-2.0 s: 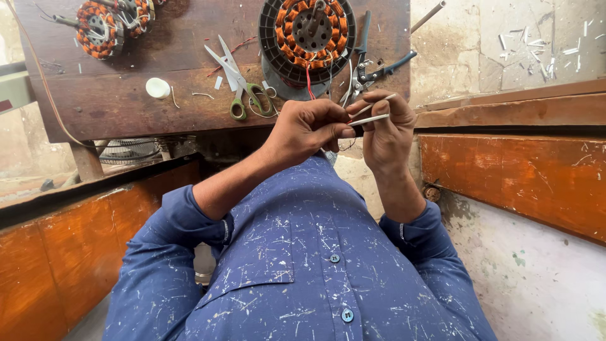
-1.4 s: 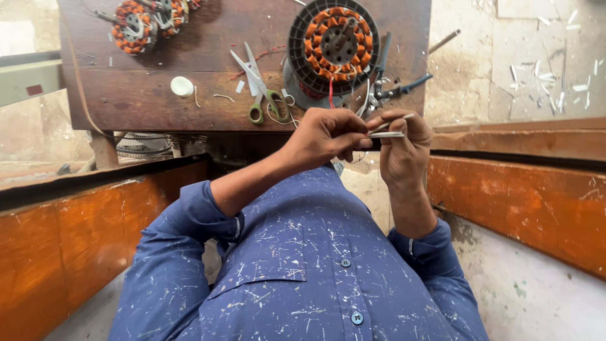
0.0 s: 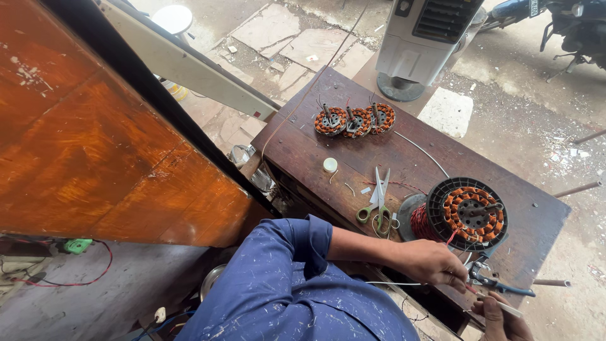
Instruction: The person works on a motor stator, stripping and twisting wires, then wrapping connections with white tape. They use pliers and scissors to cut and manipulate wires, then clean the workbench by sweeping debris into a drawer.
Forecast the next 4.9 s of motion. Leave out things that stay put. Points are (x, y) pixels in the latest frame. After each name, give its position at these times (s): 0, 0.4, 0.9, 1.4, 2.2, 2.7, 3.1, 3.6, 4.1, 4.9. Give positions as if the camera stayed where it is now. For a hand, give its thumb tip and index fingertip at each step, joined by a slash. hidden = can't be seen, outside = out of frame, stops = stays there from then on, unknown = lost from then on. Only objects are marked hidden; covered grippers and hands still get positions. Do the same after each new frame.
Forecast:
red lead wire with white sleeve: (483, 296) (490, 289) (514, 286) (496, 290) (459, 278) (462, 280) (462, 279) (460, 284) (462, 280) (469, 273)
long white sleeving tube: (398, 283) (414, 283) (427, 282) (429, 289) (474, 281) (455, 285) hidden hidden hidden (449, 286)
left hand: (462, 295)/(465, 292) (471, 287)/(470, 285) (474, 270)/(482, 266) (476, 291)/(501, 272) (435, 317)/(453, 319) (444, 281)/(447, 275) (465, 279)/(464, 288) (461, 272)/(464, 285) (471, 270)/(466, 281) (455, 264)/(449, 248)
right hand: (490, 298)/(488, 297) (500, 290)/(497, 295) (494, 277)/(497, 275) (480, 300)/(488, 291) (481, 273)/(486, 268) (470, 271)/(463, 268) (457, 292)/(485, 283) (457, 297)/(485, 292) (460, 297)/(484, 291) (471, 305)/(498, 299)

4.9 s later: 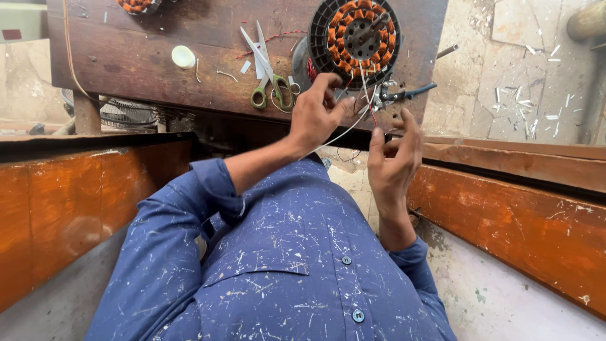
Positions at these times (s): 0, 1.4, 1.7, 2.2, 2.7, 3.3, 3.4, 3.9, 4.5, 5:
red lead wire with white sleeve: (367, 99) (345, 119) (355, 124) (331, 121) stops
red lead wire with white sleeve: hidden (359, 118) (361, 115) (339, 132) stops
black lead wire with white sleeve: hidden hidden hidden (375, 94) (382, 98) (386, 93) (385, 91) (382, 81) (386, 84) (385, 86)
left hand: (351, 99)/(340, 84) (359, 106)/(362, 116) (365, 103)/(348, 111) (338, 67)/(339, 59) (367, 82)/(382, 60) (362, 76)/(374, 57) (365, 77)/(375, 60) (369, 80)/(377, 71) (371, 81)/(376, 73) (369, 81)/(373, 74)
right hand: (379, 131)/(400, 111) (360, 135)/(349, 151) (361, 135)/(349, 150) (367, 108)/(367, 104) (382, 108)/(385, 103) (394, 104)/(396, 102) (394, 103)/(396, 100) (380, 79)/(373, 86) (380, 82)/(382, 79) (383, 89)/(385, 84)

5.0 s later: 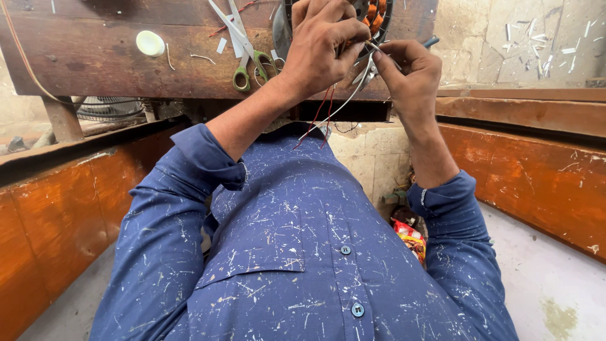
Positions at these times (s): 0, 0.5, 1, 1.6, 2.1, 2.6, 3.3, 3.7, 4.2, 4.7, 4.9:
left hand: (359, 46)/(363, 38) (362, 47)/(362, 40) (360, 46)/(362, 39) (360, 44)/(361, 38) (360, 44)/(361, 36) (357, 46)/(363, 34) (358, 45)/(362, 34) (358, 45)/(360, 37) (359, 43)/(359, 38) (324, 51)/(328, 21) (206, 72)/(193, 45)
right hand: (377, 54)/(379, 47) (373, 54)/(376, 44) (372, 50)/(372, 46) (370, 47)/(367, 47) (371, 51)/(371, 45) (371, 52)/(374, 46) (369, 46)/(371, 39) (369, 41)/(370, 43) (377, 52)/(379, 50) (421, 53)/(403, 56) (317, 101)/(318, 96)

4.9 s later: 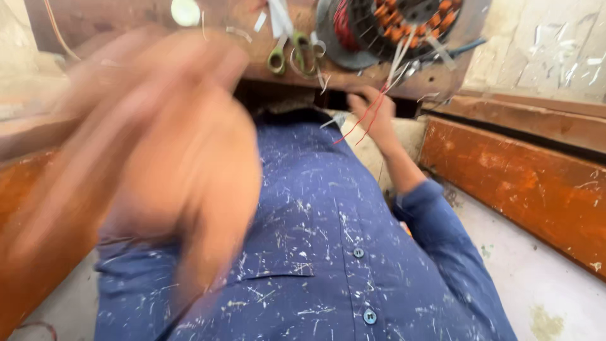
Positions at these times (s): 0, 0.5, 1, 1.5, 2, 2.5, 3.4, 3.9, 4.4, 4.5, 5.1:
red lead wire with white sleeve: (381, 93) (381, 93) (381, 93) (381, 93) (381, 93) (426, 58) (420, 49) (437, 35) (430, 10) (431, 4) (328, 31)
short flat white sleeve piece: (259, 22) (259, 22) (321, 15) (390, 8) (332, 9) (365, 37) (401, 29) (376, 34) (377, 37) (377, 35) (362, 36)
left hand: (253, 55)/(241, 22) (192, 92)/(173, 55) (304, 88)/(293, 34) (385, 10)/(383, 5) (326, 15)/(325, 7) (364, 33)/(363, 23) (385, 20)/(398, 9) (369, 27)/(368, 18) (371, 29)/(372, 20) (370, 29)/(371, 20) (350, 75)/(352, 55)
right hand: (347, 94)/(348, 88) (286, 64)/(297, 41) (347, 110)/(354, 96) (438, 89)/(461, 66) (402, 68)/(410, 48) (394, 57)/(398, 44) (398, 41)/(404, 37) (386, 36)/(392, 25) (392, 34)/(409, 7) (391, 35)/(409, 14) (374, 46)/(373, 36)

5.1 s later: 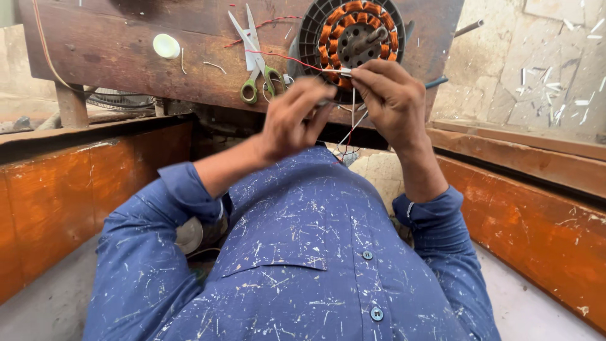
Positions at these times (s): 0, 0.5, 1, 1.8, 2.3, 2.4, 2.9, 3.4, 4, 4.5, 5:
red lead wire with white sleeve: (312, 67) (275, 47) (266, 56) (281, 61) (282, 53) (282, 53) (280, 50) (294, 61) (297, 66) (297, 60) (292, 54)
black lead wire with white sleeve: hidden hidden hidden (348, 67) (314, 67) (307, 67) (273, 67) (301, 83) (296, 85) (291, 79) (285, 72)
short flat white sleeve piece: (346, 72) (352, 76) (352, 76) (357, 76) (357, 77) (357, 77) (357, 78) (369, 78) stops
left hand: (333, 103)/(334, 86) (338, 81)/(347, 69) (338, 82)/(346, 72) (334, 88)/(349, 74) (342, 83)/(350, 70) (342, 82)/(348, 73) (337, 83)/(346, 75) (352, 84)/(358, 75) (354, 89)/(360, 78) (353, 85)/(358, 76) (357, 82)/(361, 76)
right hand: (355, 80)/(353, 72) (356, 85)/(358, 72) (358, 85)/(362, 69) (369, 75)/(372, 64) (363, 81)/(361, 69) (366, 81)/(362, 68) (373, 81)/(373, 71) (386, 79)/(385, 74) (383, 80)/(384, 78) (381, 90)/(373, 74) (364, 105)/(376, 91)

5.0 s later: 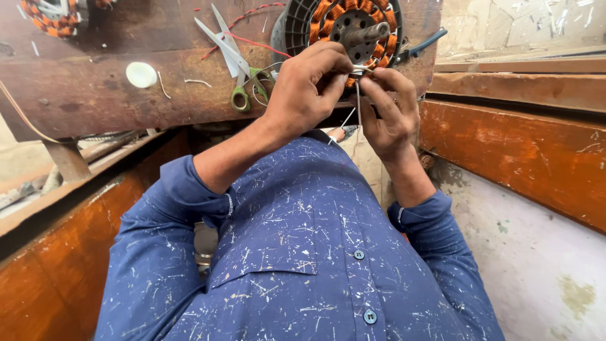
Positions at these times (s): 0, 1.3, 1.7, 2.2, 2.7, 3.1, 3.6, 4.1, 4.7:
red lead wire with white sleeve: (270, 47) (270, 52) (270, 54) (271, 54) (270, 54) (278, 59) (284, 66) (282, 77) (282, 77)
red lead wire with white sleeve: (359, 114) (390, 103) (396, 103) (401, 96) (400, 107) (326, 100) (320, 109) (325, 106) (311, 122)
black lead wire with white sleeve: (268, 68) (268, 69) (266, 68) (268, 68) (267, 68) (274, 68) (270, 78) (254, 83) (254, 83)
left hand: (343, 76)/(346, 69) (347, 78)/(350, 71) (347, 79)/(350, 72) (346, 79)/(350, 72) (345, 81)/(350, 73) (344, 92)/(348, 63) (346, 84)/(348, 72) (344, 92)/(341, 63) (316, 171)/(337, 166)
right hand: (357, 95)/(366, 79) (360, 88)/(368, 78) (359, 86)/(366, 76) (364, 81)/(370, 74) (362, 82)/(369, 74) (361, 85)/(366, 57) (363, 79)/(379, 54) (368, 100)/(395, 79) (323, 116)/(313, 117)

